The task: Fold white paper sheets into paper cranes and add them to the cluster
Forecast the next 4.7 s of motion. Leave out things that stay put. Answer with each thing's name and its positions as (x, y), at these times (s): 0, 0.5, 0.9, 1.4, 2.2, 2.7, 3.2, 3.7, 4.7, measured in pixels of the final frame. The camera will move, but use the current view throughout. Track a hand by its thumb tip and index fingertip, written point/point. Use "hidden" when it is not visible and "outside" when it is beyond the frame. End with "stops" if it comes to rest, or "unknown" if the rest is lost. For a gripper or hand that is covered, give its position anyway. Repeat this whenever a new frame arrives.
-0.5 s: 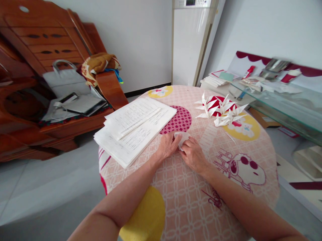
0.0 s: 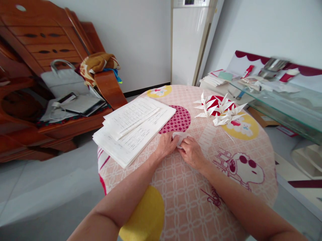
left hand: (177, 136)/(177, 142) (176, 136)/(177, 142) (177, 139)/(177, 142) (176, 136)/(178, 133) (172, 134)/(176, 131) (171, 139)/(176, 141) unknown
right hand: (179, 148)/(179, 150) (187, 140)/(184, 133) (187, 140)/(184, 129) (188, 139)/(183, 130) (184, 145)/(180, 137) (184, 147)/(180, 136) stops

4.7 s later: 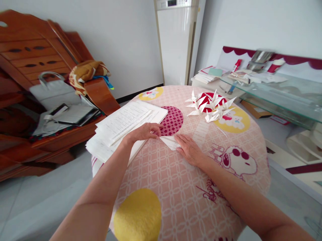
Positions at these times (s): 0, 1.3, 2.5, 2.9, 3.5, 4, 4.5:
partly folded white origami paper: (171, 142) (181, 145) (169, 143) stops
left hand: (160, 137)/(159, 138) (175, 145)/(180, 142) (161, 140)/(166, 132) (156, 139)/(165, 132) (180, 158)/(180, 138) (175, 157)/(171, 140) (158, 138)/(160, 136)
right hand: (177, 148)/(173, 137) (195, 145)/(187, 149) (173, 160)/(172, 144) stops

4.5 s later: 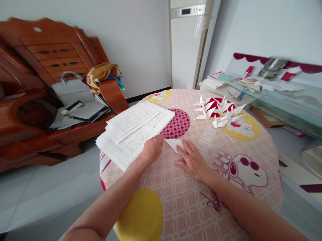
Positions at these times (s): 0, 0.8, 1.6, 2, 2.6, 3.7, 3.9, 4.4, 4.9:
partly folded white origami paper: (175, 144) (181, 142) (181, 141) (181, 142) (182, 142) (182, 142) (182, 143) (182, 148) (183, 148)
left hand: (164, 139)/(166, 137) (175, 137)/(174, 135) (175, 136)/(174, 134) (176, 140)/(177, 136) (176, 140)/(175, 141) (172, 141)/(175, 143) (172, 142)/(174, 145) (176, 148)/(176, 151) (178, 148)/(181, 147)
right hand: (177, 161)/(177, 146) (190, 142)/(188, 141) (188, 145)/(189, 149) (190, 145)/(189, 149) (192, 144)/(195, 151) (194, 145)/(187, 144) (192, 146)/(186, 146) (189, 154)/(186, 151) (192, 152)/(189, 154)

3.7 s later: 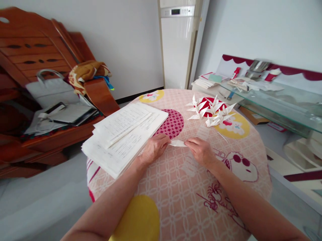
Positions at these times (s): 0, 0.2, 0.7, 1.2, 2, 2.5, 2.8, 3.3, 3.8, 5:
partly folded white origami paper: (177, 143) (176, 144) (177, 149) (178, 150) (184, 151) stops
left hand: (166, 143)/(170, 145) (166, 144)/(169, 146) (170, 150)/(171, 153) (173, 150)/(176, 148) (180, 155)/(184, 146) (180, 155)/(184, 146) (181, 154)/(186, 147) (181, 153)/(186, 147) (182, 153)/(186, 146) (182, 156)/(183, 143)
right hand: (189, 146)/(182, 145) (187, 147)/(180, 147) (184, 155)/(181, 152) (187, 153)/(184, 156) (196, 149)/(190, 154) (199, 149)/(193, 153) (199, 148)/(193, 153) (197, 150)/(192, 153) (196, 151)/(194, 155) (194, 152)/(194, 155)

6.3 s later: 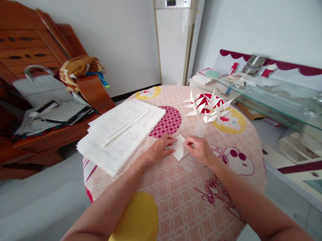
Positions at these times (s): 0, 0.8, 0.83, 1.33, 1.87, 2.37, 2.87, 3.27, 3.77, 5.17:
partly folded white origami paper: (180, 147) (180, 147) (180, 147) (179, 146) (178, 145) (175, 145) (176, 144) (175, 144) (175, 143) (172, 145)
left hand: (175, 150)/(179, 141) (173, 146)/(176, 142) (173, 146)/(176, 143) (172, 148)/(175, 148) (170, 149)/(173, 146) (172, 141)/(175, 141) (177, 138)/(177, 133) (173, 137)/(170, 145) (170, 136)/(166, 145) (169, 135)/(166, 145)
right hand: (187, 144)/(186, 148) (184, 148)/(177, 144) (184, 148)/(177, 143) (180, 148)/(176, 146) (176, 150)/(175, 144) (176, 149)/(173, 144) (174, 148)/(171, 139) (183, 147)/(178, 147) (184, 145)/(180, 150) (175, 152)/(176, 155)

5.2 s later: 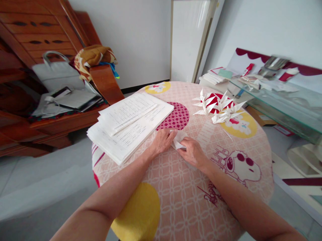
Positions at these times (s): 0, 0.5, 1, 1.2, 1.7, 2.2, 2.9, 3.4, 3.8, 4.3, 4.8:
left hand: (176, 131)/(172, 141) (174, 132)/(170, 142) (177, 133)/(173, 141) (175, 132)/(174, 141) (179, 134)/(179, 130) (175, 136)/(177, 128) (170, 134)/(175, 129) (174, 139)/(177, 128) stops
right hand: (180, 149)/(181, 151) (188, 140)/(185, 127) (185, 139)/(182, 137) (187, 139)/(183, 133) (187, 144)/(189, 146) (186, 147)/(184, 140) (184, 151)/(177, 141) (180, 148)/(178, 142) stops

